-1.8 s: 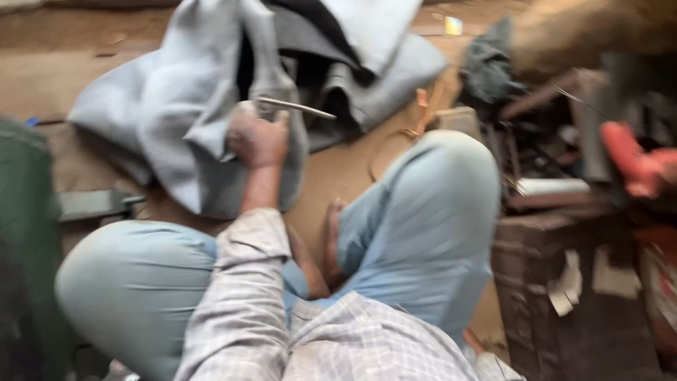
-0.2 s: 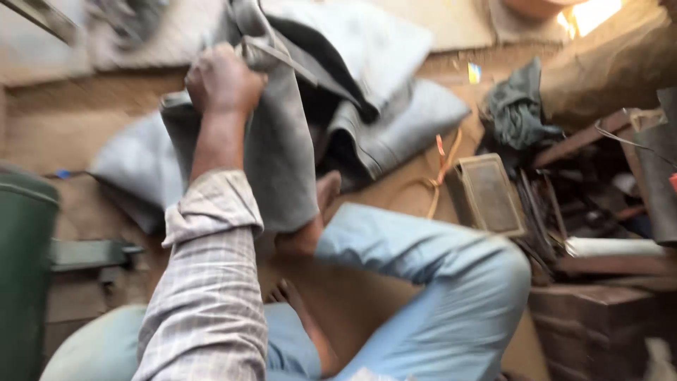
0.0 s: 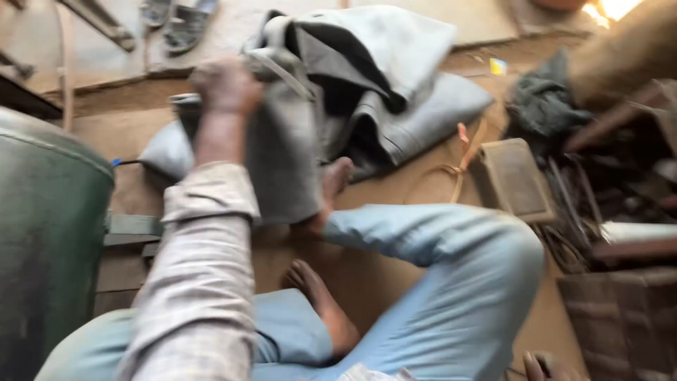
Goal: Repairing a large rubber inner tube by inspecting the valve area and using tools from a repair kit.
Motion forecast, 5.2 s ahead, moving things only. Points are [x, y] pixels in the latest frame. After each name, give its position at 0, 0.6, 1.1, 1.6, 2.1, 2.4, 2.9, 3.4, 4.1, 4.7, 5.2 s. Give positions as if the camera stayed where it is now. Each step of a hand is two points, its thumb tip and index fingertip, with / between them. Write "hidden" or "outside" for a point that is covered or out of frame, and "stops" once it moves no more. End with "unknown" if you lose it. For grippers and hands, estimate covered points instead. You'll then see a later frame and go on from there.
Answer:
large grey rubber inner tube: [312, 106] [325, 110] [328, 119] [290, 161] [290, 161] [290, 161] [309, 124] [315, 81] [310, 89] [304, 97] [307, 93]
left hand: [256, 85]/[238, 76] [242, 93]/[210, 72] [246, 115]/[224, 95] [303, 194]/[260, 195] [313, 257]/[296, 251] [253, 254]/[224, 233] [238, 134]/[214, 127] [285, 121]/[266, 107] [312, 136]/[280, 134] [302, 143]/[281, 144] [295, 136]/[283, 139]

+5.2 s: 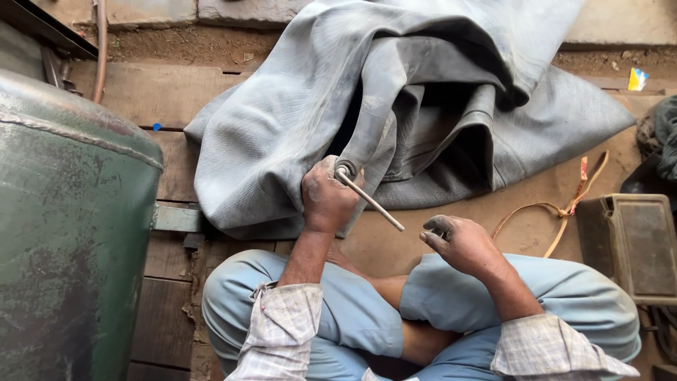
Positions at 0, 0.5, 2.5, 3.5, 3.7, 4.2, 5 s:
large grey rubber inner tube: [381, 106] [389, 111] hidden [419, 75] [418, 74] [395, 78] [387, 94]
olive hinged repair kit box: [633, 247] [633, 247] outside outside stops
small white glue tube: hidden hidden hidden [671, 217] outside outside outside
right hand: [422, 235]/[428, 228] [421, 235]/[427, 225] outside outside outside outside outside

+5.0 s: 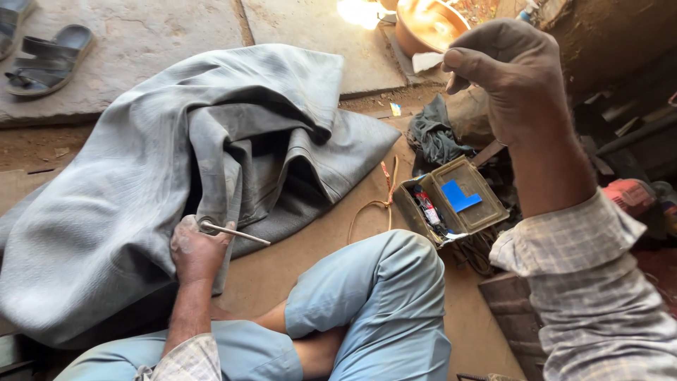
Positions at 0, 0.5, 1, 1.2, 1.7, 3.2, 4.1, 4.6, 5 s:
small white glue tube: [429, 61] [439, 21] [436, 16] [433, 15] hidden [276, 269] [277, 263] [277, 261] [273, 259]
left hand: [235, 225]/[198, 227] [236, 225]/[200, 227] [234, 228]/[201, 231] [235, 228]/[201, 232] [217, 240]/[190, 207] [268, 261]/[279, 271] [269, 265]/[270, 260] [268, 256]/[277, 265] [264, 254]/[276, 264]
right hand: [451, 57]/[455, 50] [459, 38]/[461, 35] [444, 38]/[445, 30] [439, 38]/[441, 29] [373, 126]/[372, 112] [278, 268]/[283, 261] [285, 260]/[294, 258] [284, 266]/[293, 261] [298, 257]/[293, 253]

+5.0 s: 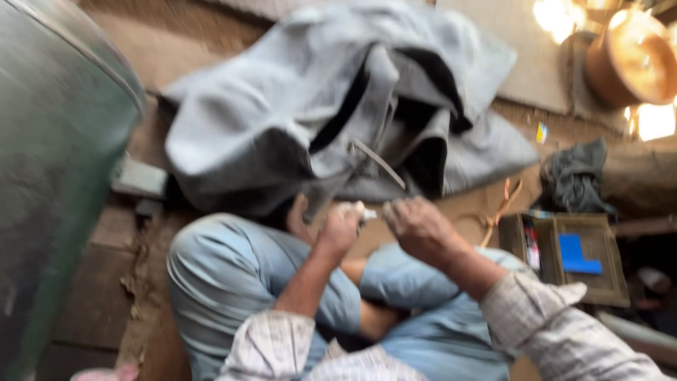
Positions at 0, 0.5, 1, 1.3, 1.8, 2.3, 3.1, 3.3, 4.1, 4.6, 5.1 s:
large grey rubber inner tube: [354, 106] [354, 106] [354, 106] [354, 106] [355, 103] [343, 98] [305, 94] [305, 98] [296, 94] [300, 92] [302, 92]
small white glue tube: [366, 214] [367, 215] [386, 205] [397, 204] [410, 191] [375, 142] [338, 120] [342, 123] [321, 127] [325, 126] [327, 123]
left hand: [362, 205]/[365, 220] [360, 205]/[363, 221] [379, 207]/[388, 218] [374, 194]/[367, 192] [350, 168]/[323, 146] [330, 144]/[325, 143] [339, 132]/[322, 130] [339, 131]/[321, 129] [332, 128]/[322, 132] [336, 131]/[323, 132] [338, 132]/[323, 133]
right hand: [394, 224]/[390, 218] [481, 210]/[479, 207] [403, 215]/[395, 204] [401, 208]/[394, 205] [414, 195]/[413, 193] [380, 146]/[379, 143] [344, 123]/[344, 118] [344, 123]/[346, 120] [326, 126]/[331, 120] [329, 126]/[333, 122] [332, 122]/[335, 119]

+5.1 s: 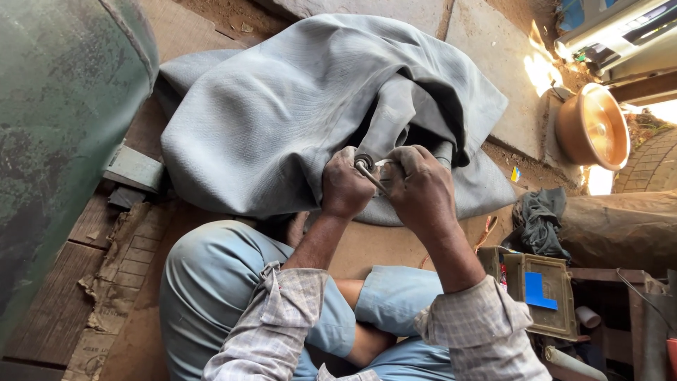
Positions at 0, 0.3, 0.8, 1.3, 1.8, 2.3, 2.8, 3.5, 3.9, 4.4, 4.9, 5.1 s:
large grey rubber inner tube: [344, 111] [346, 112] [348, 112] [371, 118] [392, 119] [380, 111] [372, 114] [364, 113] stops
small white glue tube: [381, 163] [378, 166] [378, 166] [417, 167] [418, 154] [388, 156] [376, 164] [373, 164] hidden hidden hidden [376, 168]
left hand: [375, 166]/[360, 163] [375, 168]/[362, 165] [372, 169]/[361, 167] [382, 186]/[360, 153] [373, 175]/[375, 181] [362, 171]/[369, 169] [359, 167]/[368, 168] [358, 167]/[365, 165] [360, 166]/[369, 164] [361, 167]/[371, 161] [360, 167]/[369, 164] [362, 168]/[367, 167]
right hand: [387, 164]/[390, 161] [382, 169]/[386, 164] [382, 168]/[385, 162] [419, 169]/[419, 168] [423, 156]/[422, 152] [395, 158]/[395, 151] [381, 163]/[382, 155] [383, 168]/[377, 157] [385, 173]/[373, 154] [389, 173]/[374, 158] stops

